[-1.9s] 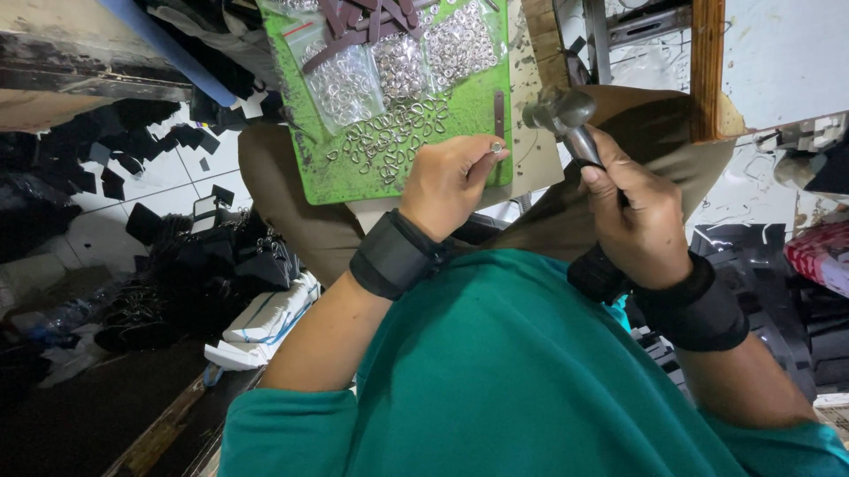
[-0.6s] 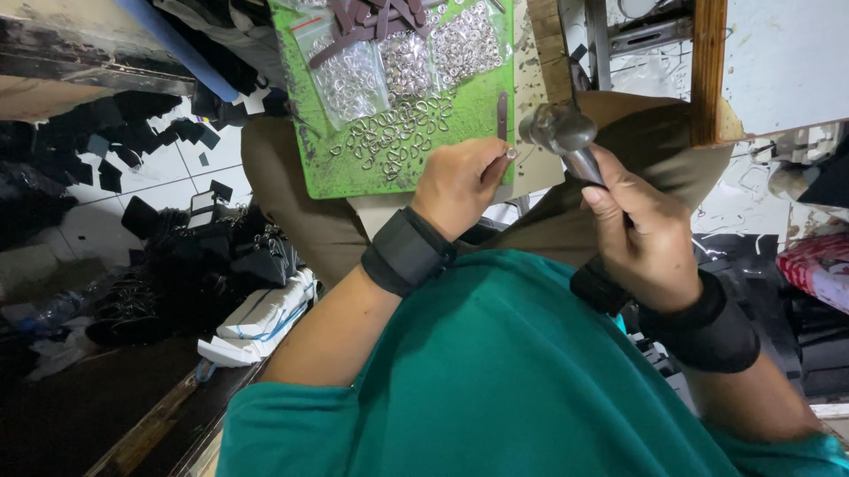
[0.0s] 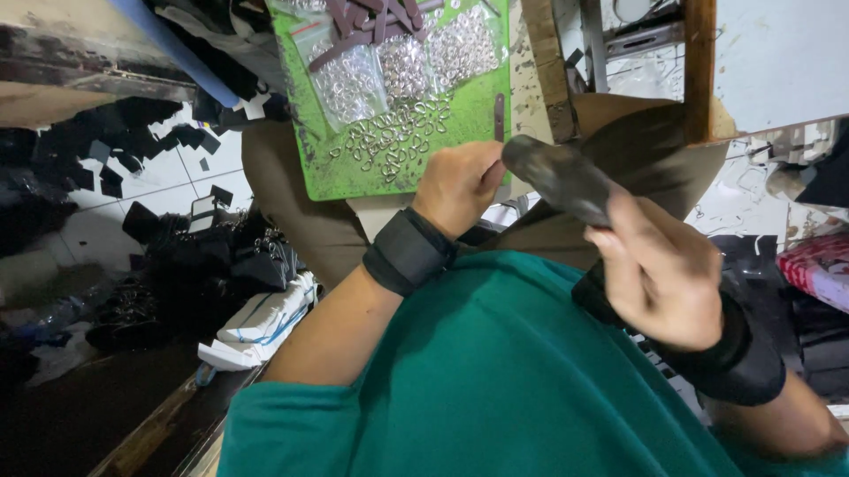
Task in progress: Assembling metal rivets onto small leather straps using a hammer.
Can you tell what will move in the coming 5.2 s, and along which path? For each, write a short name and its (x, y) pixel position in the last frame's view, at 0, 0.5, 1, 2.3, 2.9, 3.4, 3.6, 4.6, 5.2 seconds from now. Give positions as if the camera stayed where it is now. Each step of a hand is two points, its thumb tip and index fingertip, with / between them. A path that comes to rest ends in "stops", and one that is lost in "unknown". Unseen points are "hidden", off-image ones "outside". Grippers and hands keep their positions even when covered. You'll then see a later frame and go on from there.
steel hammer: (592, 205) (549, 148) (553, 157) (816, 28) (828, 43) (847, 18) outside outside outside
small metal punch: (504, 157) (508, 160) (476, 105) outside outside outside outside hidden (504, 163)
brown leather strap: (499, 122) (499, 122) (499, 122) outside hidden hidden hidden hidden hidden
left hand: (494, 170)/(505, 162) (508, 163)/(501, 168) (479, 110)/(485, 113) outside outside outside outside (402, 26)/(395, 32) (515, 177)/(512, 175)
right hand: (600, 225)/(597, 182) (556, 171)/(557, 166) (564, 178)/(557, 150) (805, 74)/(829, 25) (817, 94)/(845, 30) (831, 63)/outside (793, 85)/(823, 26) (546, 121)/(541, 111) (531, 149)/(528, 144)

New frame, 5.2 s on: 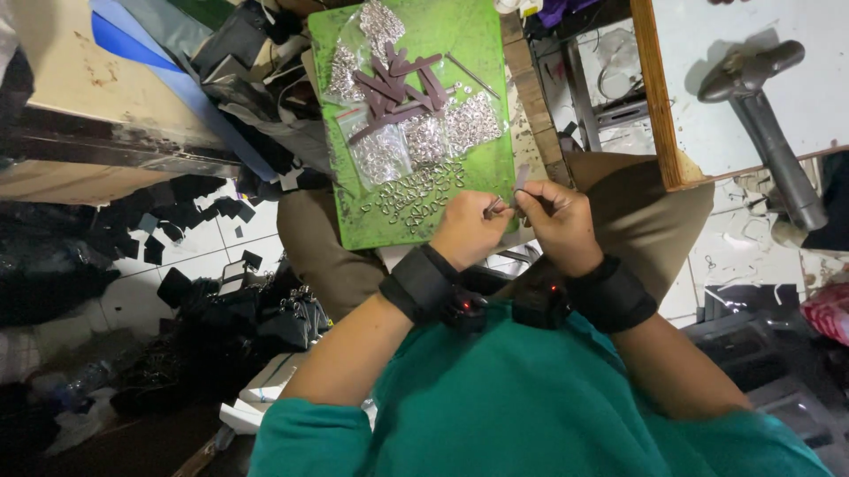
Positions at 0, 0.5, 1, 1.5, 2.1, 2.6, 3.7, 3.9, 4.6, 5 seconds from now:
small metal punch: (496, 208) (453, 165) (470, 165) (488, 157) stops
brown leather strap: (520, 187) (508, 190) (500, 183) (497, 190) stops
left hand: (506, 219)/(504, 218) (460, 166)/(465, 163) (484, 165)/(484, 161) (495, 159)/(498, 156) (493, 157)/(497, 156) (494, 156)/(497, 157) (495, 153)/(496, 155) (495, 158)/(497, 157) (493, 157)/(494, 161) (494, 158)/(492, 163)
right hand: (518, 196)/(515, 192) (510, 194)/(512, 177) (502, 188)/(497, 174) stops

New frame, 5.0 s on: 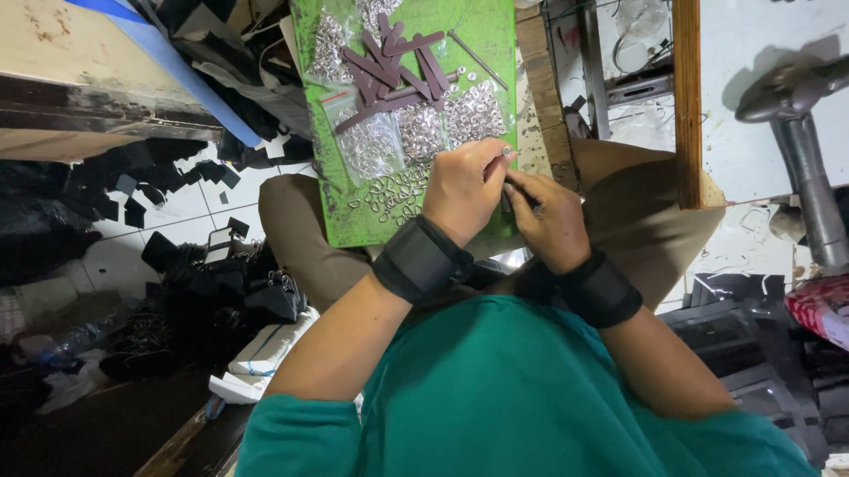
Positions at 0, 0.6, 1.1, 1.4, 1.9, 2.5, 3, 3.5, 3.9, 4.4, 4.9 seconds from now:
right hand: (507, 188)/(503, 173) (516, 202)/(513, 182) (549, 199)/(546, 181) (548, 200)/(549, 182) (558, 196)/(559, 177) (552, 196)/(555, 178) (558, 188)/(559, 171) (582, 186)/(582, 168) (585, 190)/(584, 173) (582, 185)/(581, 169) (622, 179)/(619, 166)

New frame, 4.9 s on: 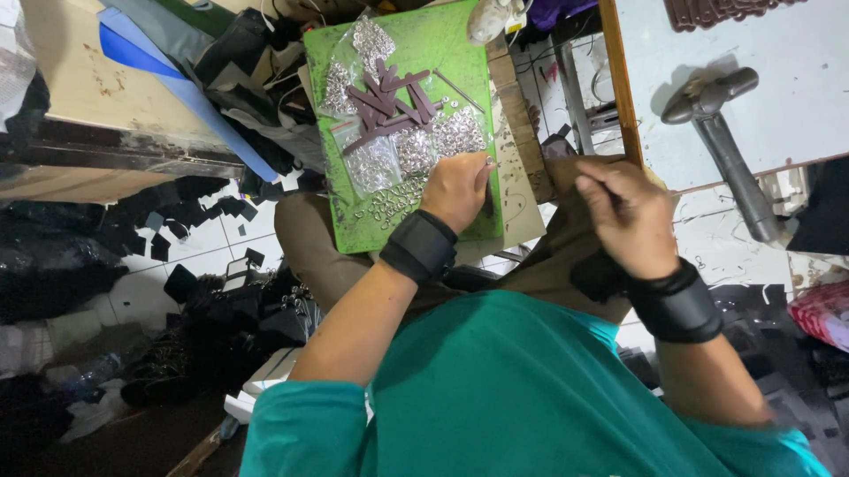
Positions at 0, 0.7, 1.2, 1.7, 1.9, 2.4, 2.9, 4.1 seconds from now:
steel hammer: (723, 148) (719, 148) (731, 146) (725, 137) (729, 139) (558, 176) (527, 182) (513, 223)
right hand: (586, 179)/(581, 168) (677, 149)/(688, 134) (722, 157)/(741, 130) (718, 147)/(737, 120) (724, 161)/(744, 137) (557, 187)/(551, 159) (537, 198)/(527, 164) (519, 240)/(510, 210)

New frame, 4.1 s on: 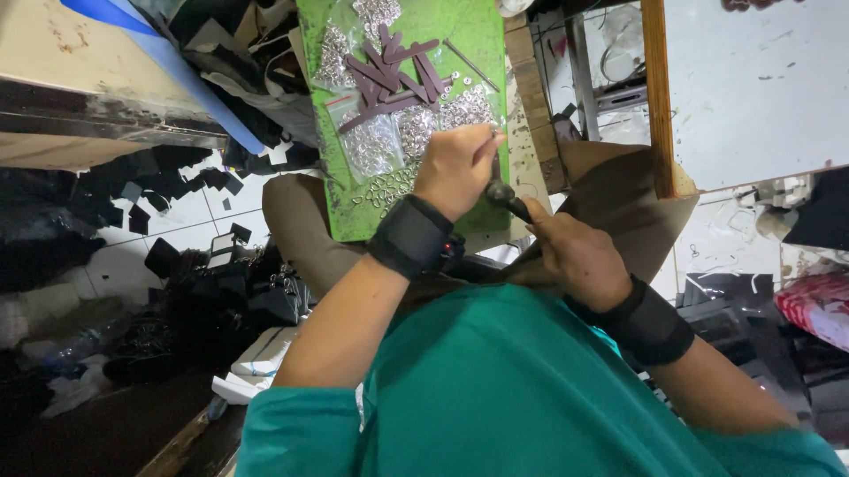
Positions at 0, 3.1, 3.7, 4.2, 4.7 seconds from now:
steel hammer: (527, 215) (772, 118) stops
small metal punch: (495, 134) (475, 162) (485, 158) (487, 146) (491, 152)
left hand: (502, 139)/(488, 154) (490, 164)/(483, 167) (495, 153)/(487, 162) stops
right hand: (531, 232)/(523, 200) (839, 186)/(843, 188) (515, 203)/(497, 181) (632, 212)/(631, 189) outside

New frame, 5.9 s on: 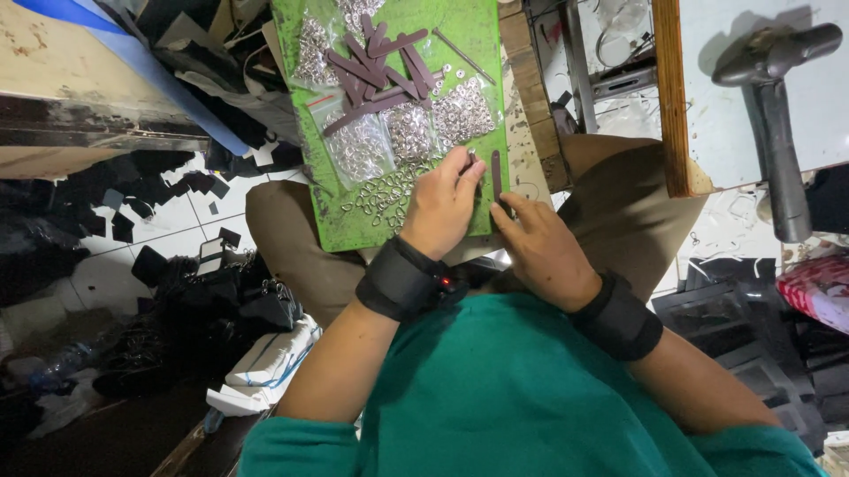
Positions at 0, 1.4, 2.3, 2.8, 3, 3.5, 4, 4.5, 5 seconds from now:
small metal punch: (470, 162) (457, 176) (469, 174) (465, 176) (467, 178) (477, 180) (480, 180) stops
left hand: (479, 165)/(478, 174) (478, 174)/(478, 174) (490, 172)/(491, 166) (486, 174)/(484, 171) (489, 174)/(487, 171) (493, 176)/(497, 173) stops

